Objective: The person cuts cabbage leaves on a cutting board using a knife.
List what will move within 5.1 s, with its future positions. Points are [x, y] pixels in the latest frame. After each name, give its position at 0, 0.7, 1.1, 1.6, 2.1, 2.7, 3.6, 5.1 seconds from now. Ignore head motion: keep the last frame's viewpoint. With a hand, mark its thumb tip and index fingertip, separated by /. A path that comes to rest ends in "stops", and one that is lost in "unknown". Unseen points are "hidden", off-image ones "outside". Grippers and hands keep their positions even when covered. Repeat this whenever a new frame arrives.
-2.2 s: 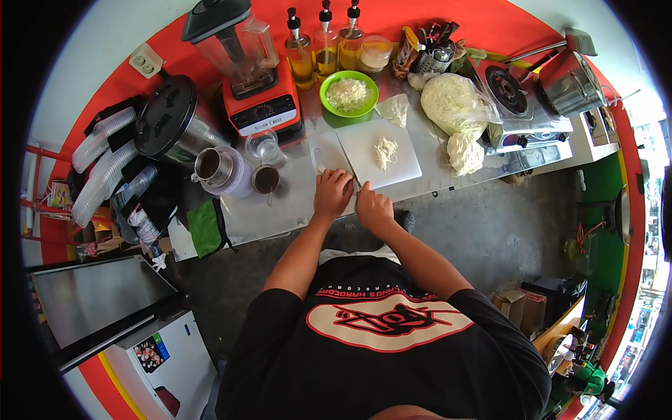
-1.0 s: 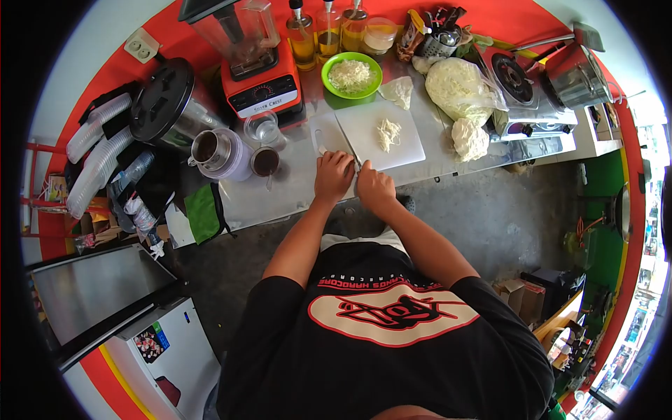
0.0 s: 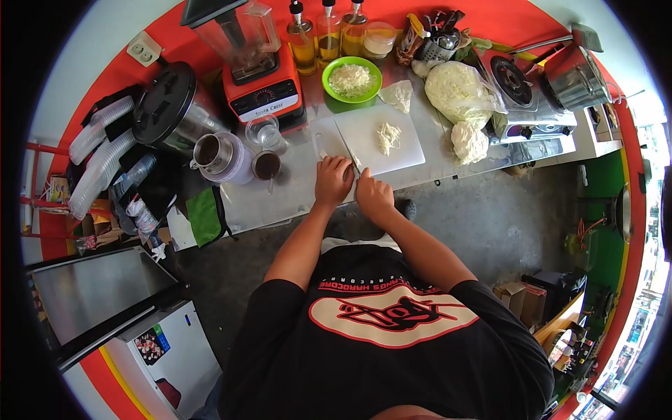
kitchen knife: [350, 152] [349, 153] [348, 151] [347, 152] [345, 152] [345, 153] [343, 150] [376, 158]
piece of cabbage leaf: [326, 157] hidden hidden hidden hidden hidden hidden [347, 159]
right hand: [361, 179]/[368, 178] [363, 182]/[366, 178] [364, 181]/[367, 177] [364, 181]/[366, 177] [362, 183]/[365, 179] [362, 181]/[364, 178] [358, 181]/[362, 177] [396, 175]/[403, 170]

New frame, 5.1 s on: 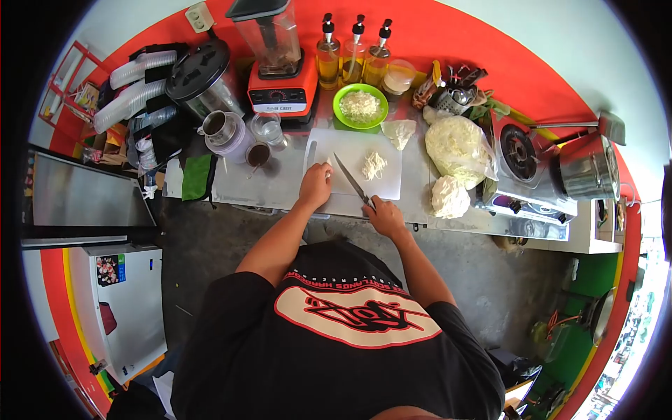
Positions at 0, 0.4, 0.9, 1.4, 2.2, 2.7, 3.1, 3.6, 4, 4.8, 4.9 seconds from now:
kitchen knife: [354, 183] [368, 179] [354, 173] [353, 174] [351, 170] [348, 168] [347, 168] [347, 167] stops
piece of cabbage leaf: [328, 174] [338, 174] [344, 174] stops
left hand: [327, 177]/[331, 169] [329, 181]/[341, 173] [340, 177]/[345, 171] [349, 177]/[349, 177] [347, 178]/[349, 178] [346, 176]/[347, 176] [346, 176]/[347, 177] [346, 175]/[345, 175] [344, 177]/[344, 177] stops
right hand: [366, 204]/[375, 202] [376, 201]/[384, 199] [362, 197]/[372, 194] [359, 199]/[369, 198] [356, 200]/[363, 198] [356, 200]/[360, 197] [356, 198]/[360, 193] [355, 199]/[359, 195] [354, 197]/[358, 193] stops

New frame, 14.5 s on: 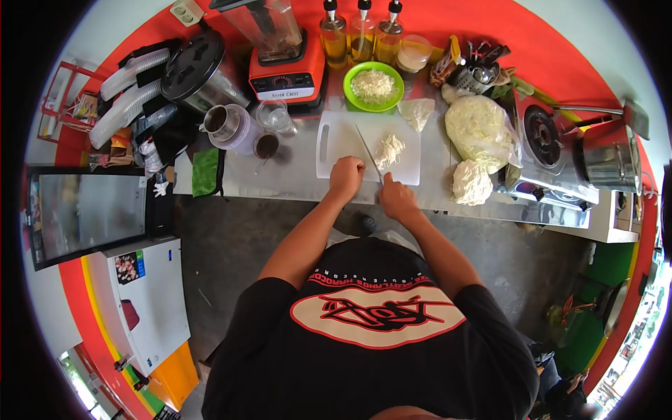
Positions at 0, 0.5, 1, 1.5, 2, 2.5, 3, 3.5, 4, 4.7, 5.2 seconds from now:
kitchen knife: [371, 155] [362, 160] [363, 160] [361, 161] [358, 158] stops

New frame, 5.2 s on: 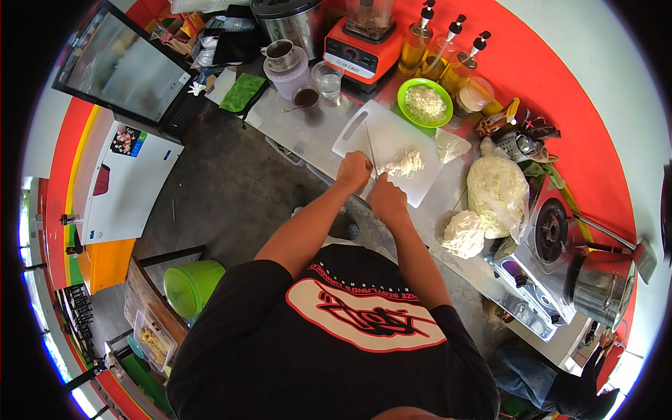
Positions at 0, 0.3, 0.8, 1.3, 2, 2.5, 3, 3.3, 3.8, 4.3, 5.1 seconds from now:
kitchen knife: [373, 154] [372, 154] [372, 156] [373, 156] [371, 155] [371, 157] [369, 158] [369, 156] [370, 162] [395, 164] [421, 168]
left hand: [369, 166]/[369, 164] [368, 166]/[369, 166] [367, 165]/[370, 166] [368, 166]/[369, 165] [366, 168]/[367, 168] [365, 169]/[367, 169] [365, 167]/[366, 168] [363, 168]/[365, 169] [362, 166]/[362, 165] [351, 174]/[358, 156] [375, 168]/[382, 158]
right hand: [379, 192]/[385, 181] [379, 191]/[385, 182] [376, 192]/[381, 184] [377, 192]/[382, 185] [375, 189]/[380, 183] [375, 190]/[381, 183] [370, 190]/[378, 185] [374, 191]/[379, 184] [375, 193]/[384, 189] [392, 191]/[402, 188] [427, 198]/[432, 192]

